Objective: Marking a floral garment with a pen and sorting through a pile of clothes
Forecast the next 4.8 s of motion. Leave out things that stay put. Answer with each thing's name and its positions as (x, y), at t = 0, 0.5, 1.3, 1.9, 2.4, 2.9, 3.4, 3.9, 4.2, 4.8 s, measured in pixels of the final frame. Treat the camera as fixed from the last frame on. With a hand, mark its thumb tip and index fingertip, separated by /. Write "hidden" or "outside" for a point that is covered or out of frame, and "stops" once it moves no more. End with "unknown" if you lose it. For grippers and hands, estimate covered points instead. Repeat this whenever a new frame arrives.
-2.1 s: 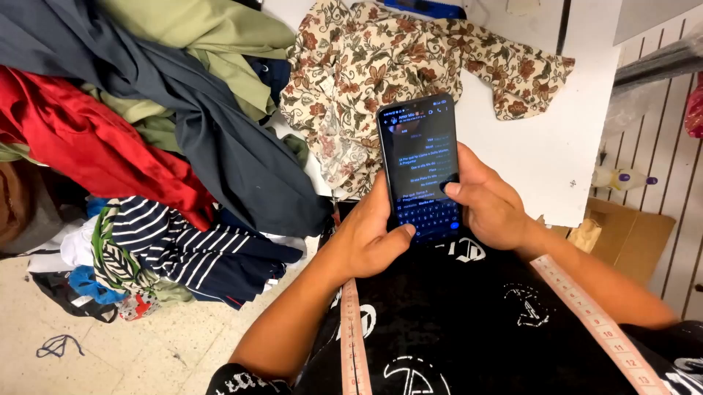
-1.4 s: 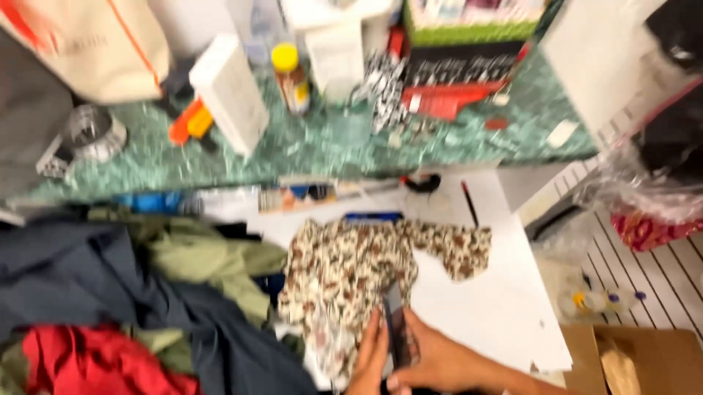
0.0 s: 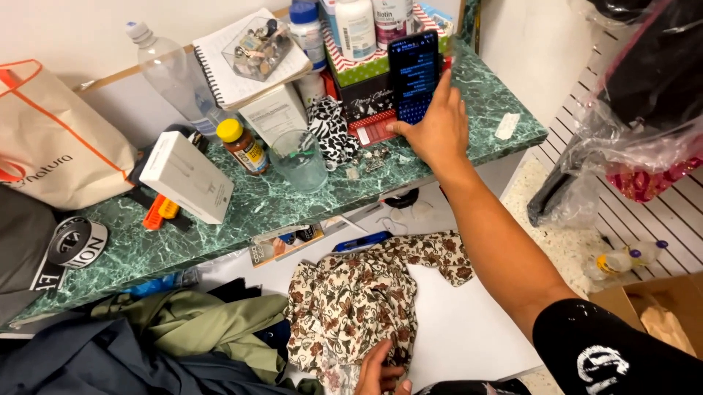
cream floral garment: (354, 302) (354, 302) (354, 302) (354, 302) (354, 302) (354, 302) (354, 302) (354, 302) (351, 309) (359, 321)
left hand: (408, 378)/(389, 340) (412, 378)/(393, 339) (412, 378)/(395, 343) (411, 384)/(393, 349) (413, 384)/(394, 347) (406, 379)/(388, 348) (392, 393)/(371, 363) (387, 381)/(359, 360) (382, 372)/(360, 362) (393, 352)/(400, 323)
right hand: (385, 124)/(451, 68) (387, 127)/(452, 63) (421, 102)/(455, 44) (400, 46)/outside (422, 31)/(457, 5) unknown

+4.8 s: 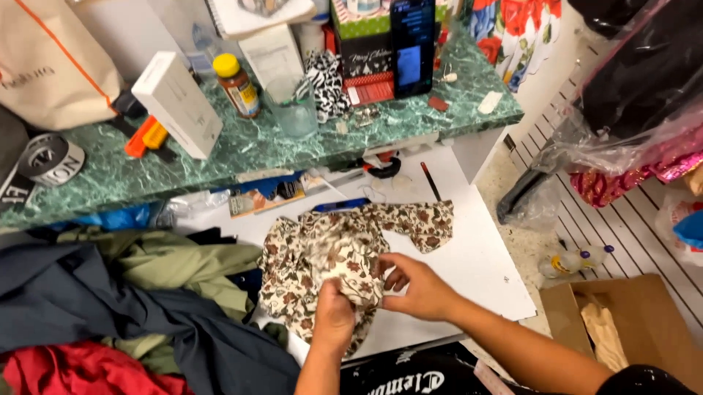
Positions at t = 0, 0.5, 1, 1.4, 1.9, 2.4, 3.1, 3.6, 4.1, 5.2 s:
cream floral garment: (330, 263) (345, 264) (348, 272) (346, 266) (345, 266) (366, 262) (359, 273) (362, 280) (347, 282) (347, 268)
red and black pen: (431, 181) (431, 181) (419, 180) (422, 178) (449, 174) (493, 168) (487, 245) (330, 280) (374, 182) (369, 262)
left hand: (357, 295)/(367, 273) (411, 310)/(416, 293) (421, 302)/(409, 287) (389, 305)/(383, 296) (437, 309)/(436, 299) (352, 341)/(341, 335) (329, 351)/(337, 343) (358, 383)/(362, 374) (291, 360)/(277, 348) (315, 298)/(317, 295)
right hand: (377, 299)/(372, 261) (421, 186)/(436, 176) (431, 194)/(436, 189) (441, 187)/(439, 180) (438, 322)/(414, 301) (468, 206)/(473, 192) (479, 262)/(459, 248) (345, 287)/(328, 282) (366, 219)/(357, 214) (366, 283)/(368, 294)

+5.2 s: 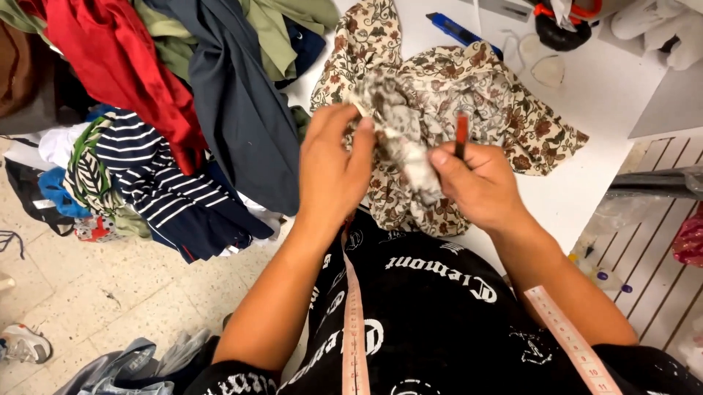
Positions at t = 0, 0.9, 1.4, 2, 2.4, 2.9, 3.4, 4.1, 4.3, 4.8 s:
cream floral garment: (423, 121) (415, 123) (414, 135) (397, 150) (417, 144) (417, 122) (411, 116) (427, 134) (416, 133) (354, 119)
red and black pen: (461, 136) (430, 202) (505, 121) (571, 87) (640, 52) (562, 86) (528, 105) (576, 39) (505, 86) (390, 163)
left hand: (370, 127)/(373, 125) (363, 159)/(362, 159) (401, 228)/(406, 215) (272, 234)/(280, 219) (323, 202)/(323, 180) (425, 185)/(411, 143) (451, 193)/(465, 167) (385, 169)/(384, 134) (306, 187)/(310, 172) (381, 188)/(383, 182)
right hand: (433, 155)/(424, 167) (416, 222)/(407, 194) (470, 139)/(466, 123) (516, 133)/(507, 142) (564, 104)/(528, 102) (503, 135)/(525, 150) (486, 145)/(496, 162) (527, 64)/(523, 77) (513, 15)/(515, 15) (378, 182)/(377, 173)

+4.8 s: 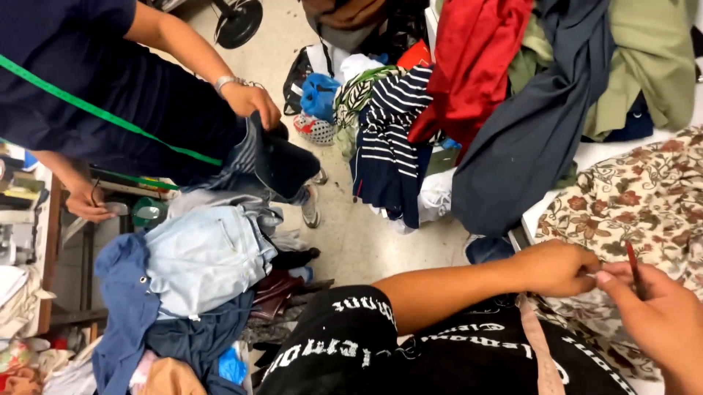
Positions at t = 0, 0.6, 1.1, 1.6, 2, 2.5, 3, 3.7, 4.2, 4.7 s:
cream floral garment: (626, 208) (633, 233) (643, 241) (659, 234) (691, 246) outside (681, 245) (661, 234) stops
red and black pen: (635, 270) hidden hidden hidden outside outside outside outside outside outside
left hand: (597, 281)/(596, 278) (657, 297)/(680, 287) (663, 293)/(677, 293) (690, 313)/outside (645, 286)/(676, 281) (654, 258)/(674, 256) (646, 301)/(674, 273) (663, 293)/(649, 293) (643, 294)/(623, 296) (639, 272)/(614, 278)
right hand: (604, 274)/(607, 266) (693, 294)/outside outside outside outside outside (687, 297)/outside (683, 295)/(702, 301) (668, 299)/(690, 304) (664, 296)/(694, 298)

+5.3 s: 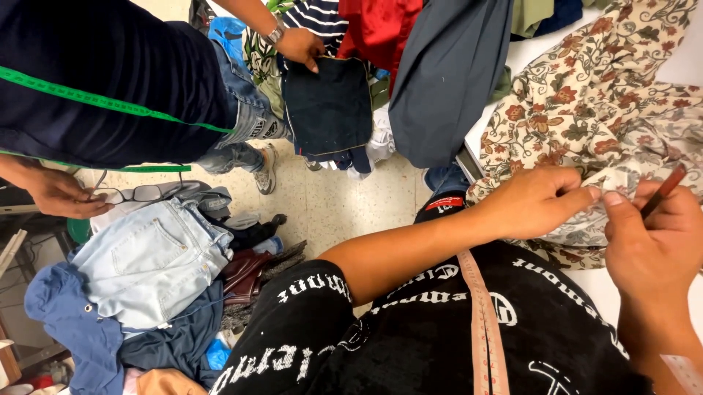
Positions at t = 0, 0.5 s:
red and black pen: (662, 191) (676, 199)
left hand: (599, 191)/(564, 209) (584, 187)/(565, 200)

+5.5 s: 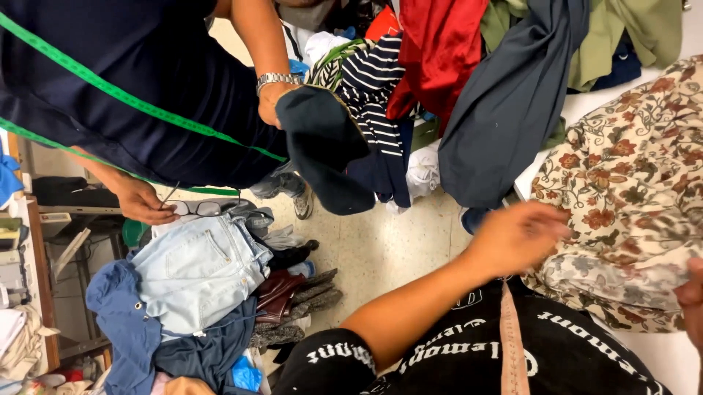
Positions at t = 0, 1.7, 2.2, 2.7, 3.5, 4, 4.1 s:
cream floral garment: (626, 208) (649, 163) (666, 196) (654, 191) outside outside outside
left hand: (564, 233)/(569, 217) (650, 233)/(663, 237) (651, 197)/(656, 212) (667, 242)/(688, 241) (636, 262)/(680, 225) (678, 259)/(688, 240) (670, 258)/(681, 238)

